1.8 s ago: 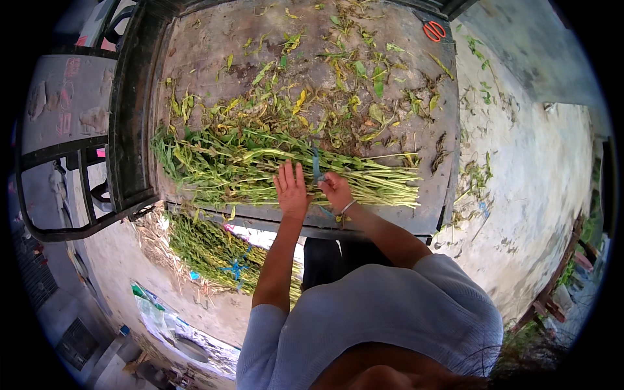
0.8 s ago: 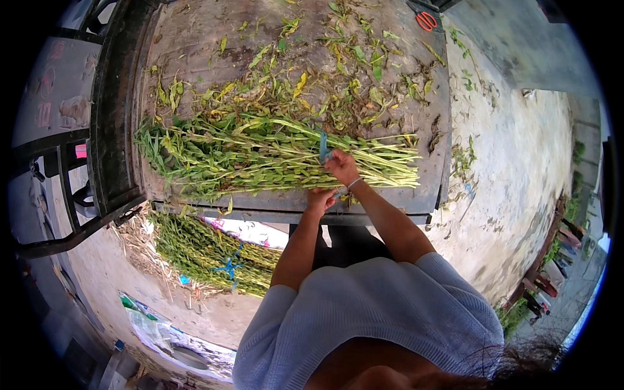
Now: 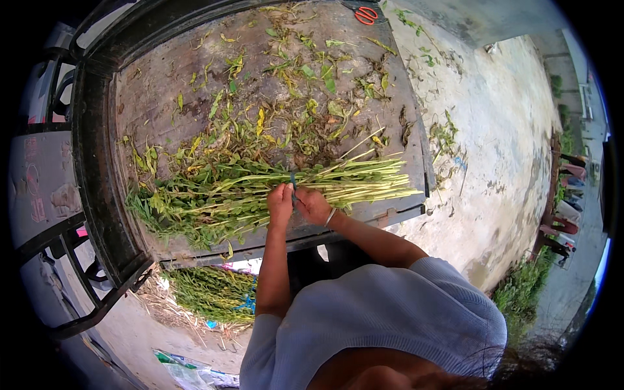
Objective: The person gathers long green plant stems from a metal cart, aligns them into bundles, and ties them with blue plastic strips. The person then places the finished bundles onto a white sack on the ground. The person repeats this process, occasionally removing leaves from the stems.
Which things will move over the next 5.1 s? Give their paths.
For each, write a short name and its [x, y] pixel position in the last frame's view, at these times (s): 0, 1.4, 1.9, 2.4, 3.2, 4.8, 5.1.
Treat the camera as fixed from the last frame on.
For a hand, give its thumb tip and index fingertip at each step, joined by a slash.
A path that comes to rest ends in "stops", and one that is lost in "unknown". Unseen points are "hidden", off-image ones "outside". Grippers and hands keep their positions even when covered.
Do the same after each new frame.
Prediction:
bundle of long green plant stems: [261, 193] [249, 196] [254, 195] [255, 193] [266, 196] [257, 207] [240, 211]
blue plastic strip: [293, 185] [298, 186] [298, 184] [300, 189] [301, 187] [304, 195] [302, 213]
left hand: [291, 184]/[292, 191] [298, 197]/[294, 195] [297, 199]/[296, 196] [298, 199]/[295, 197] [303, 192]/[302, 200] [304, 218]/[305, 222] [306, 220]/[303, 226]
right hand: [299, 200]/[298, 196] [300, 206]/[298, 207] [305, 201]/[297, 195] [306, 201]/[305, 201] [310, 210]/[309, 209] [305, 212]/[305, 212] [296, 206]/[301, 209]

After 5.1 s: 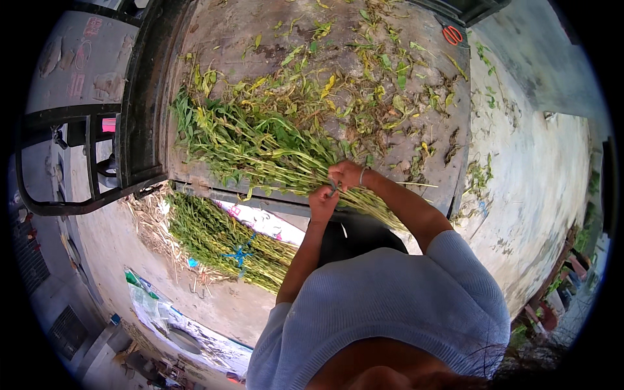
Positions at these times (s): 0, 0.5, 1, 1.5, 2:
left hand: [336, 191]/[331, 195] [331, 193]/[330, 189] [332, 196]/[333, 194] [324, 200]/[325, 198] [306, 195]/[314, 189]
right hand: [332, 175]/[334, 180] [324, 179]/[330, 179] [340, 196]/[339, 191] [353, 171]/[349, 167] [345, 198]/[346, 169]

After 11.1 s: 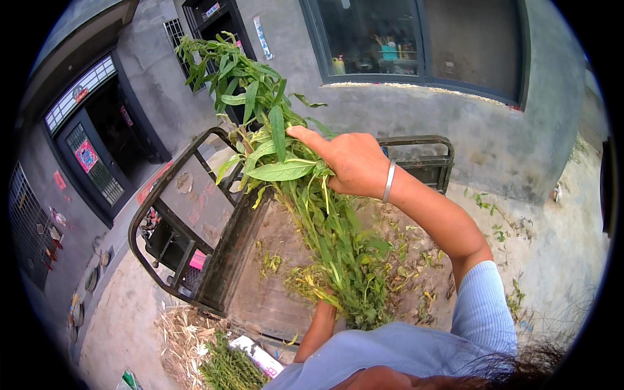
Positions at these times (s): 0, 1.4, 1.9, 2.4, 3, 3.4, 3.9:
bundle of long green plant stems: [317, 210] hidden outside outside stops
right hand: [331, 173]/[299, 132] [388, 338]/[383, 329] [338, 351]/[332, 345] [351, 347]/[349, 342] [345, 350]/[344, 346] [410, 380]/[413, 383] [400, 365]/[402, 366]

